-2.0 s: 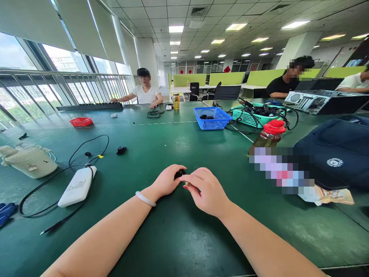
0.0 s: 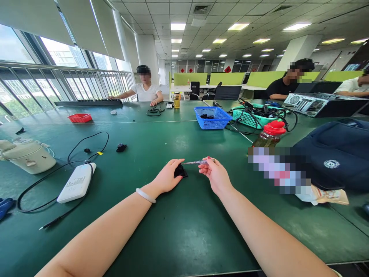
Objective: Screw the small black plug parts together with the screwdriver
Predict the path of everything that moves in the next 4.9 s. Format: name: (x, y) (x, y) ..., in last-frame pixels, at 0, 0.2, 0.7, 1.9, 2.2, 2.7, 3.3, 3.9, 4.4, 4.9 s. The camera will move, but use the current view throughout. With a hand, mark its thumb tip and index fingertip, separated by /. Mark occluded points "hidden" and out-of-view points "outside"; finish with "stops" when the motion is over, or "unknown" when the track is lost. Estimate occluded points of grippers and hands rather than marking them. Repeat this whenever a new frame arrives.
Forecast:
small clear-handled screwdriver: (195, 162) (198, 163) (195, 166) (192, 168) (198, 168) (192, 170) (199, 165) (188, 171) (190, 165) (208, 157)
black plug body: (179, 169) (180, 169) (182, 170) (182, 176) (182, 176) (182, 177) (183, 175) (182, 176) (181, 174) (183, 169)
flat black square plug plate: (182, 174) (182, 174) (185, 176) (185, 180) (185, 181) (185, 181) (186, 180) hidden hidden (184, 179)
left hand: (180, 176)/(185, 160) (180, 176)/(185, 159) (182, 180)/(187, 160) (183, 185)/(192, 166) (183, 185)/(192, 167) (183, 184)/(192, 172) (183, 185)/(192, 169) (184, 184)/(188, 177) (183, 181)/(190, 170) (177, 169)/(181, 158)
right hand: (205, 154)/(204, 160) (207, 154)/(206, 160) (193, 167)/(192, 167) (194, 168)/(188, 158) (203, 166)/(200, 155) (194, 170)/(188, 165) (198, 166)/(199, 159) (190, 171)/(181, 160) (190, 167)/(187, 157) (211, 157)/(214, 153)

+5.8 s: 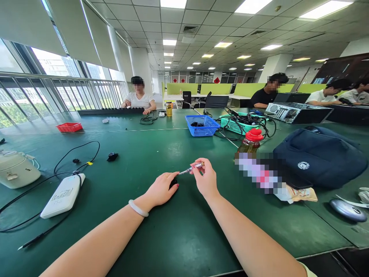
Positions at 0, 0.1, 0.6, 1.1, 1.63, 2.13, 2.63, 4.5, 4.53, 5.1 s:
black plug body: (174, 181) (173, 181) (137, 169) (119, 170) (113, 170) (107, 170) (98, 162) (113, 171) stops
small black plug insert: hidden hidden hidden (111, 173) hidden hidden hidden (101, 165) (101, 165) (105, 167)
left hand: (178, 185)/(180, 174) (176, 184)/(180, 174) (135, 169)/(139, 166) (156, 176)/(155, 166) (109, 178)/(113, 164) (110, 169)/(108, 164) (89, 158)/(96, 156) (105, 163)/(104, 159) (106, 164)/(104, 159) (107, 167)/(108, 162)

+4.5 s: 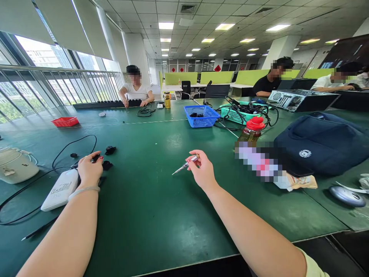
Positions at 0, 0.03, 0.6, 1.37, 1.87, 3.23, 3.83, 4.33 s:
left hand: (101, 157)/(99, 153) (101, 157)/(99, 152) (104, 161)/(104, 155) (105, 163)/(105, 159) (105, 166)/(109, 157) (115, 175)/(103, 172) (102, 157)/(95, 158) (110, 158)/(104, 160)

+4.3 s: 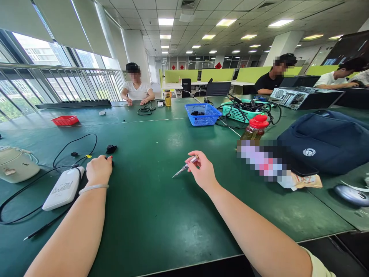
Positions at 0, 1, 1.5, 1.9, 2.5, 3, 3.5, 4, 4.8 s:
small clear-handled screwdriver: (186, 167) (186, 168) (186, 167) (195, 162) (183, 169) (188, 166) (170, 192) (174, 184) (177, 185)
black plug body: (111, 162) (108, 159) (107, 161) (163, 163) (173, 174) (175, 173) (173, 173) (173, 172) (171, 177)
flat black square plug plate: hidden hidden hidden (166, 166) (176, 177) (178, 177) hidden hidden hidden
left hand: (111, 157)/(106, 160) (114, 160)/(106, 151) (113, 159)/(101, 154) (164, 166)/(163, 153) (179, 179)/(181, 172) (178, 179)/(181, 170) (174, 180)/(181, 172) stops
right hand: (189, 163)/(188, 157) (189, 163)/(188, 157) (189, 163)/(188, 157) (196, 156)/(200, 154) (182, 170)/(180, 170) (185, 165)/(186, 168) (170, 189)/(168, 193) (173, 185)/(170, 186) (173, 185)/(171, 187)

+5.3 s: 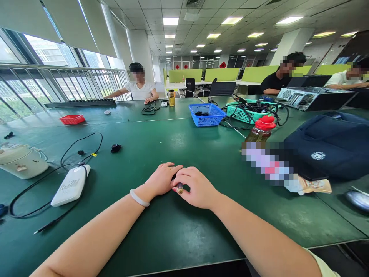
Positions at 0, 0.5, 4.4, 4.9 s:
small clear-handled screwdriver: (179, 186) (182, 179) (199, 156) (194, 156)
black plug body: (174, 176) hidden (182, 173) (178, 171)
left hand: (177, 182)/(184, 174) (177, 179)/(180, 178) outside (178, 174)/(179, 168)
right hand: (175, 188)/(173, 189) (177, 179)/(175, 181) (195, 154)/(195, 157) (191, 154)/(193, 157)

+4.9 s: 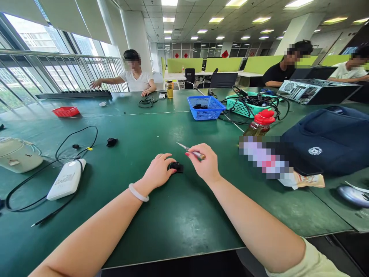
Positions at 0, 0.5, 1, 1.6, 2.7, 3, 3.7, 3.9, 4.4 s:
small clear-handled screwdriver: (191, 151) (187, 165) (178, 183) (182, 176) (181, 178) (182, 175) stops
right hand: (188, 149)/(189, 152) (187, 164)/(186, 167) (173, 189)/(178, 188) (180, 176)/(181, 178) (178, 180)/(179, 180) (179, 175)/(177, 173) (184, 178)/(184, 181) (184, 179)/(184, 181) (180, 176)/(180, 176)

